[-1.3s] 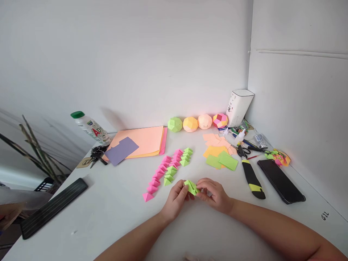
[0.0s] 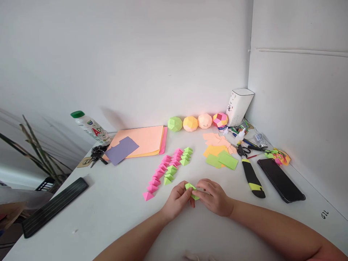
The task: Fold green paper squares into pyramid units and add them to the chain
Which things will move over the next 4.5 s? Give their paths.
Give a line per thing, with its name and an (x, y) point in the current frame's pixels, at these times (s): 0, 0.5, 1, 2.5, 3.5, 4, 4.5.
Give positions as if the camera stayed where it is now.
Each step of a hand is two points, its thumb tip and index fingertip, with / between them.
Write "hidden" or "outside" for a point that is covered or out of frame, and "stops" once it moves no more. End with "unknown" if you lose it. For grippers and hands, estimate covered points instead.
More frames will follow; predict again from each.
left hand: (194, 187)/(191, 193) (194, 187)/(193, 197) (195, 189)/(196, 195) (196, 194)/(199, 198) (196, 190)/(195, 193) (195, 188)/(195, 191) (193, 185)/(194, 186)
right hand: (199, 193)/(193, 195) (197, 196)/(196, 203) (198, 195)/(196, 200) (196, 189)/(199, 191) (201, 192)/(204, 194) (198, 190)/(200, 188) (198, 192)/(197, 193)

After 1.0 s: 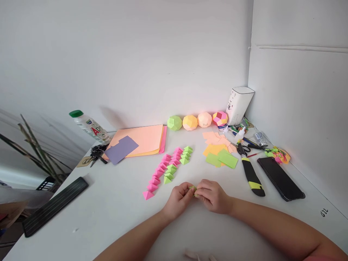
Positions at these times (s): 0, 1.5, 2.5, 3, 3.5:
left hand: (195, 188)/(196, 194) (196, 192)/(199, 196) (196, 189)/(195, 192) (195, 186)/(195, 190) (193, 184)/(194, 185)
right hand: (198, 194)/(195, 198) (196, 188)/(199, 190) (201, 190)/(204, 192) (198, 189)/(200, 187) (198, 191)/(197, 192)

